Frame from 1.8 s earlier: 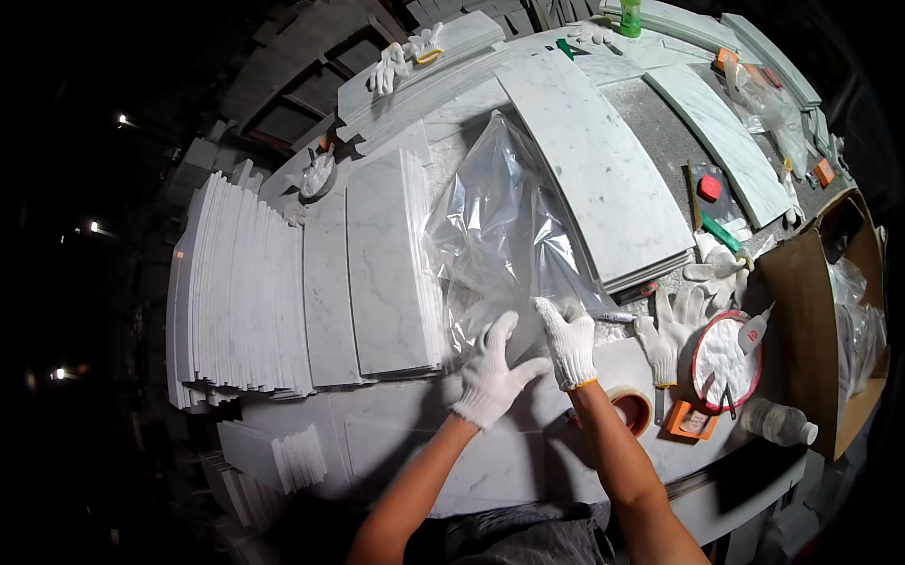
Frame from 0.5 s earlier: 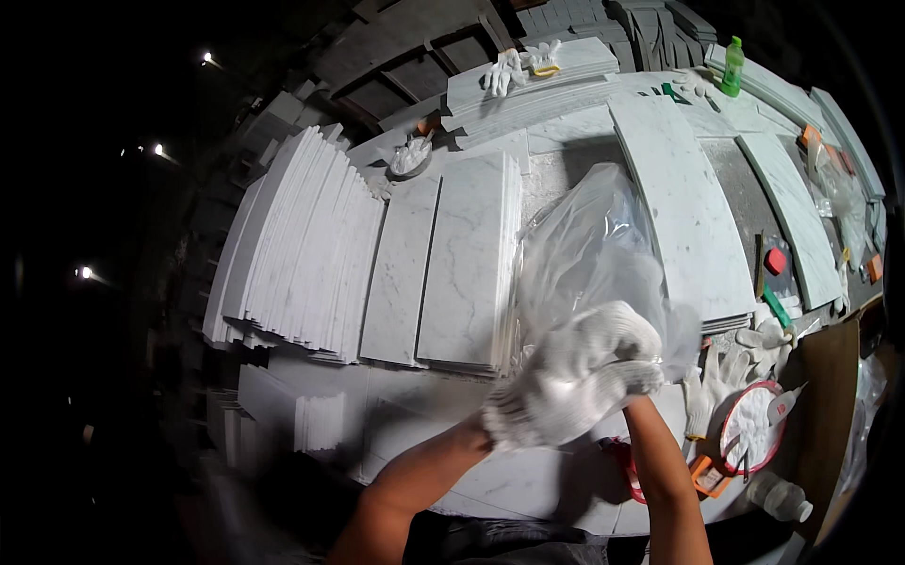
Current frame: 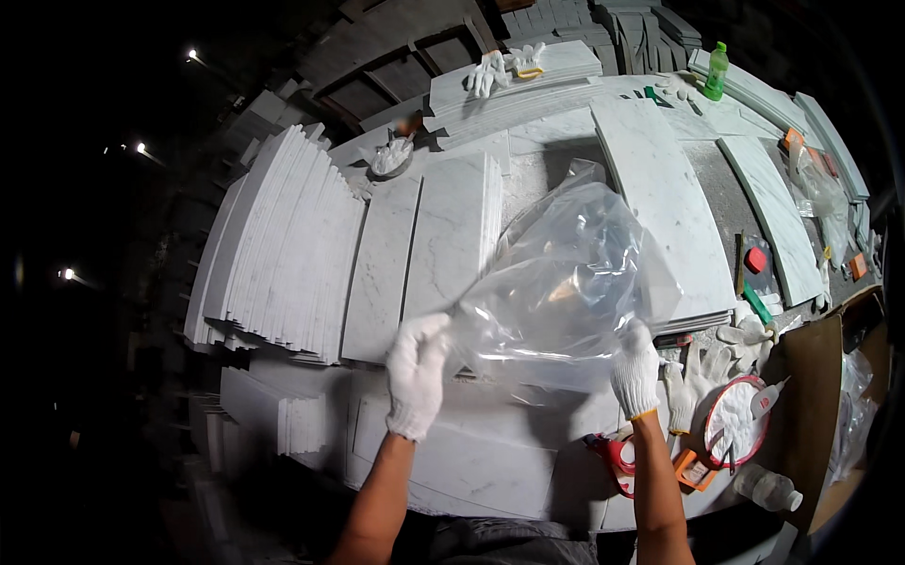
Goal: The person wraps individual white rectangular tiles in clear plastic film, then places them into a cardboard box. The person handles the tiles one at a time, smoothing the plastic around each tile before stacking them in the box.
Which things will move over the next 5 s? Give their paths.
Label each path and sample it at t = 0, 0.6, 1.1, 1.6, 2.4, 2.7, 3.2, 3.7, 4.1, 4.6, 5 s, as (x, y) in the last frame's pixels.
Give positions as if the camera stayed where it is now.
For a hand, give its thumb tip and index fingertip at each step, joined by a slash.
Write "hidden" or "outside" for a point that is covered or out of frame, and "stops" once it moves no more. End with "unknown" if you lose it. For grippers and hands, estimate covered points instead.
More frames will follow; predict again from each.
clear plastic film sheet: (552, 297) (547, 340) (435, 342) (407, 363) (338, 410) (356, 407) (379, 422) (385, 408) (386, 417) (371, 425) (378, 441)
crumpled bunch of clear plastic film: (573, 240) (554, 246) (569, 264) (552, 295) stops
left hand: (447, 337)/(446, 334) (508, 445)/(506, 442) (354, 438)/(343, 425) (384, 446)/(385, 433) (369, 485)/(360, 479) (381, 491)/(377, 475) (423, 517)/(416, 508) (341, 467)/(358, 425) (352, 469)/(371, 455) (392, 472)/(378, 472) (408, 494)/(407, 491)
right hand: (612, 340)/(618, 323) (520, 311)/(513, 294) (584, 273)/(584, 255) (598, 371)/(592, 352) (449, 433)/(444, 430) (494, 437)/(481, 432) (435, 471)/(430, 468) (448, 461)/(445, 460) (471, 455)/(466, 459) (424, 488)/(456, 451) (428, 490)/(432, 465)

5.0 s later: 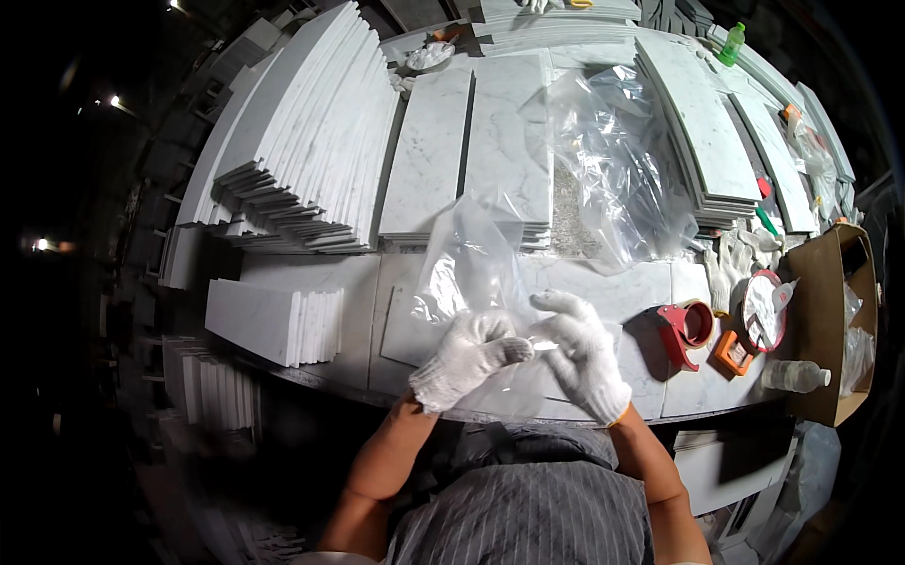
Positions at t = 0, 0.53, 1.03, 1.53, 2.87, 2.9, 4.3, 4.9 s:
clear plastic film sheet: (474, 290) (337, 299) (470, 304) (470, 318) (469, 320) (471, 320) (470, 326) (453, 333)
crumpled bunch of clear plastic film: (617, 169) (617, 169) (617, 169) (612, 148) (606, 176) (607, 175) (625, 179) (625, 179)
left hand: (529, 344)/(509, 355) (376, 348)/(376, 355) (545, 361)/(547, 350) (530, 363)/(518, 374) (543, 365)/(523, 375) (542, 364)/(522, 373) (536, 425)/(518, 431) (476, 426)/(465, 428)
right hand: (530, 352)/(535, 317) (714, 308)/(718, 283) (533, 305)/(519, 276) (653, 163)/(665, 144) (637, 174)/(659, 161) (637, 170)/(659, 159) (587, 324)/(584, 330) (550, 329)/(553, 320)

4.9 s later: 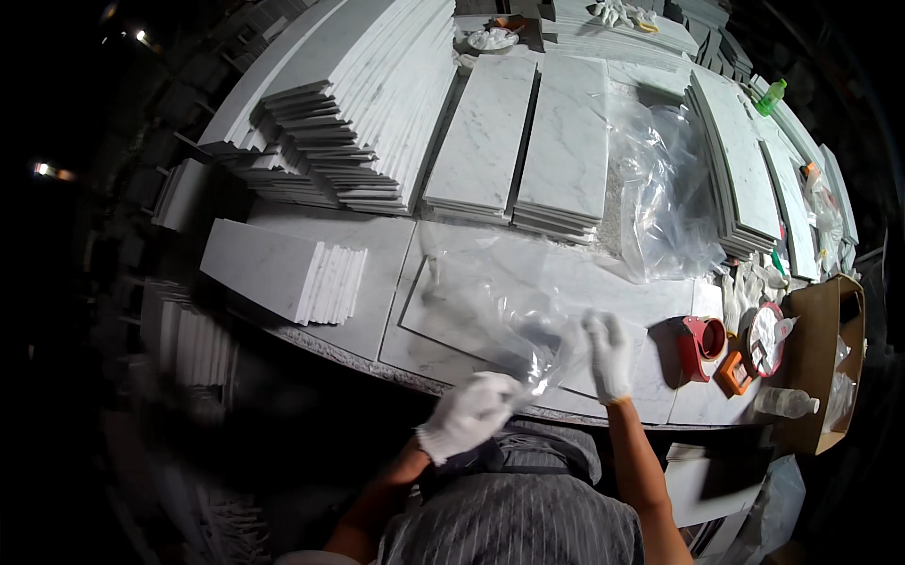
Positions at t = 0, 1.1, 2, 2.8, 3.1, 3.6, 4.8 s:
clear plastic film sheet: (498, 311) (502, 374) (497, 371) (514, 361) (526, 374) (540, 361) (555, 378)
left hand: (508, 411)/(498, 412) (423, 349)/(405, 324) (445, 251)/(462, 253) (550, 345)/(554, 323) (570, 350)/(579, 327) (591, 381)/(607, 360) (481, 393)/(485, 392)
right hand: (586, 323)/(587, 315) (619, 381)/(610, 386) (592, 419)/(577, 441) (575, 382)/(586, 364) (614, 438)/(603, 445) (593, 383)/(604, 366) (636, 388)/(641, 393)

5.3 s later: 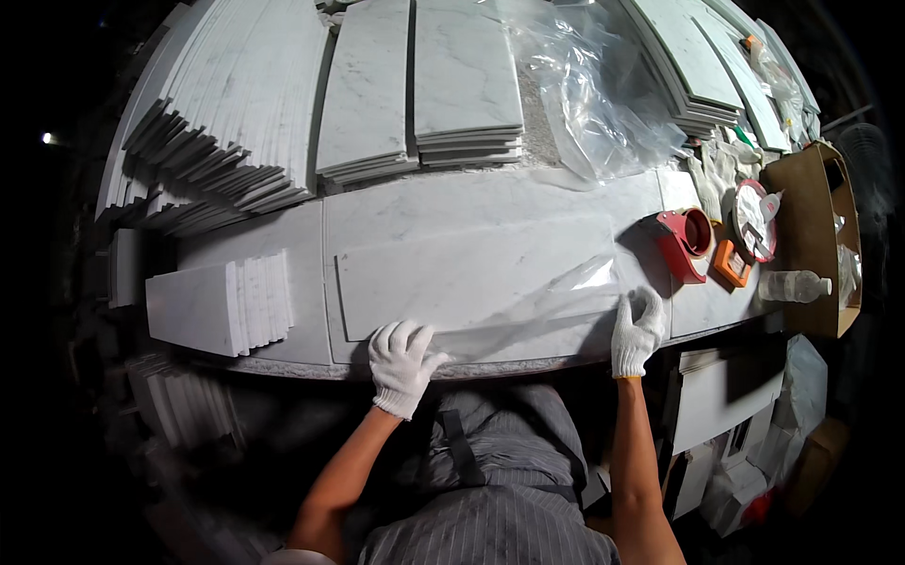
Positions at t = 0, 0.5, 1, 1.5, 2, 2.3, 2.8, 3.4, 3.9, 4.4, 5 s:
clear plastic film sheet: (526, 322) (516, 310) (472, 284) (476, 314) (487, 308) (485, 315) (491, 323) (486, 307) (484, 310) (454, 378) (457, 377)
left hand: (441, 356)/(430, 330) (415, 322)/(411, 315) (355, 292)/(337, 265) (383, 389)/(373, 389) (375, 322)/(369, 312) (370, 332)/(362, 327) (391, 352)/(372, 321) (342, 312)/(334, 296) (354, 305)/(344, 293) stops
right hand: (625, 299)/(638, 291) (625, 275)/(626, 270) (623, 269)/(624, 268) (619, 281)/(619, 269) (625, 283)/(625, 278) (630, 287)/(632, 279) (630, 277)/(628, 275) (646, 268)/(643, 261) (634, 266)/(634, 263) (588, 410)/(598, 358) (559, 374)/(560, 377)

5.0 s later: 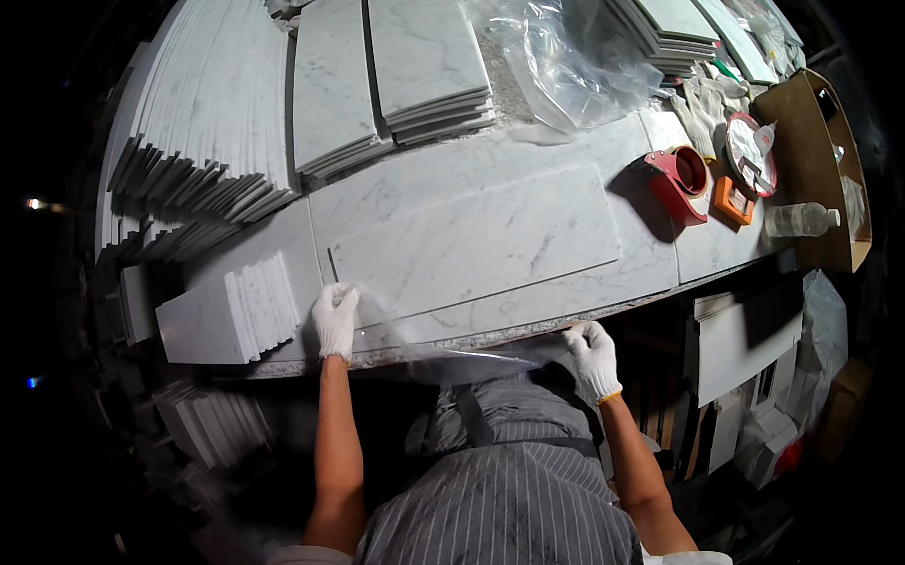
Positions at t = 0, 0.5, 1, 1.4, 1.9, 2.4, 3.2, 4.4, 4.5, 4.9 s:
clear plastic film sheet: (467, 350) (498, 316) (516, 297) (524, 307) (535, 314) (528, 307) (531, 317) (464, 264) (471, 266) (477, 266)
left hand: (352, 291)/(348, 290) (369, 307)/(364, 300) (386, 314)/(389, 311) (421, 343)/(410, 326) (416, 340)/(419, 335) (424, 335)/(402, 315) (391, 340)/(383, 339) (536, 260)/(532, 237) (546, 264)/(542, 237) (557, 273)/(555, 232)
right hand: (570, 334)/(572, 337) (651, 285)/(654, 285) (671, 256)/(669, 246) (657, 262)/(659, 259) (662, 266)/(662, 264) (657, 266)/(659, 262) (688, 247)/(681, 254) (601, 205)/(604, 199) (604, 204)/(610, 196) (653, 205)/(665, 199)

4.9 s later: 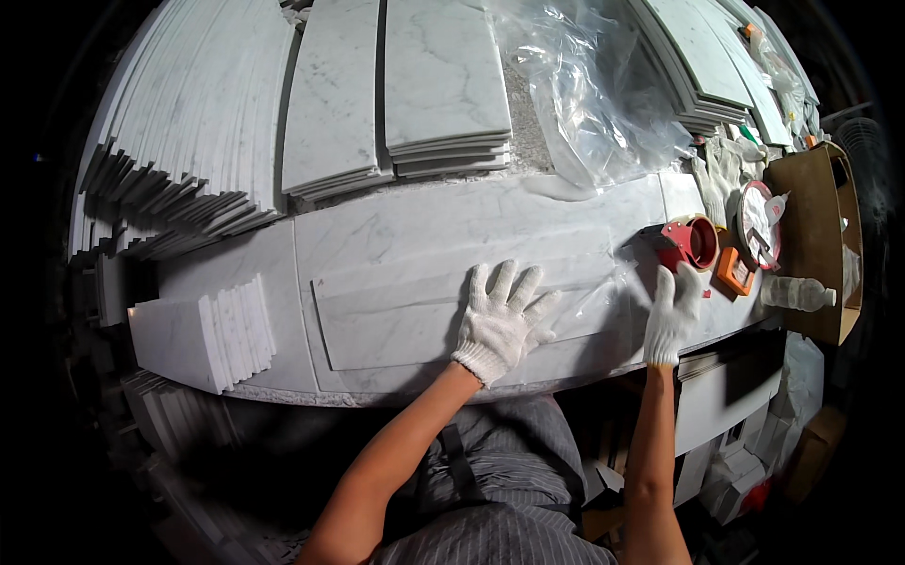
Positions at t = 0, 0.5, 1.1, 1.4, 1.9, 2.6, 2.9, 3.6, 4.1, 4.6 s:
clear plastic film sheet: (470, 318) (470, 317) (466, 316) (461, 317) (450, 331) (463, 334) (461, 331) (449, 323) (445, 315) (434, 313)
left hand: (551, 335)/(556, 292) (542, 323)/(546, 285) (528, 367)/(536, 337) (528, 373)/(534, 349) (462, 427)/(441, 409) (390, 401)/(393, 404) (394, 401)/(395, 406) (342, 313)/(321, 297) (337, 303)/(332, 306) (323, 298)/(318, 305)
right hand: (660, 275)/(672, 269) (589, 305)/(595, 279) (586, 297)/(584, 268) (578, 283)/(586, 256) (576, 283)/(583, 253) (572, 280)/(583, 251) (570, 284)/(583, 251) (572, 286)/(584, 253) (576, 288)/(586, 254) (560, 290)/(571, 257)

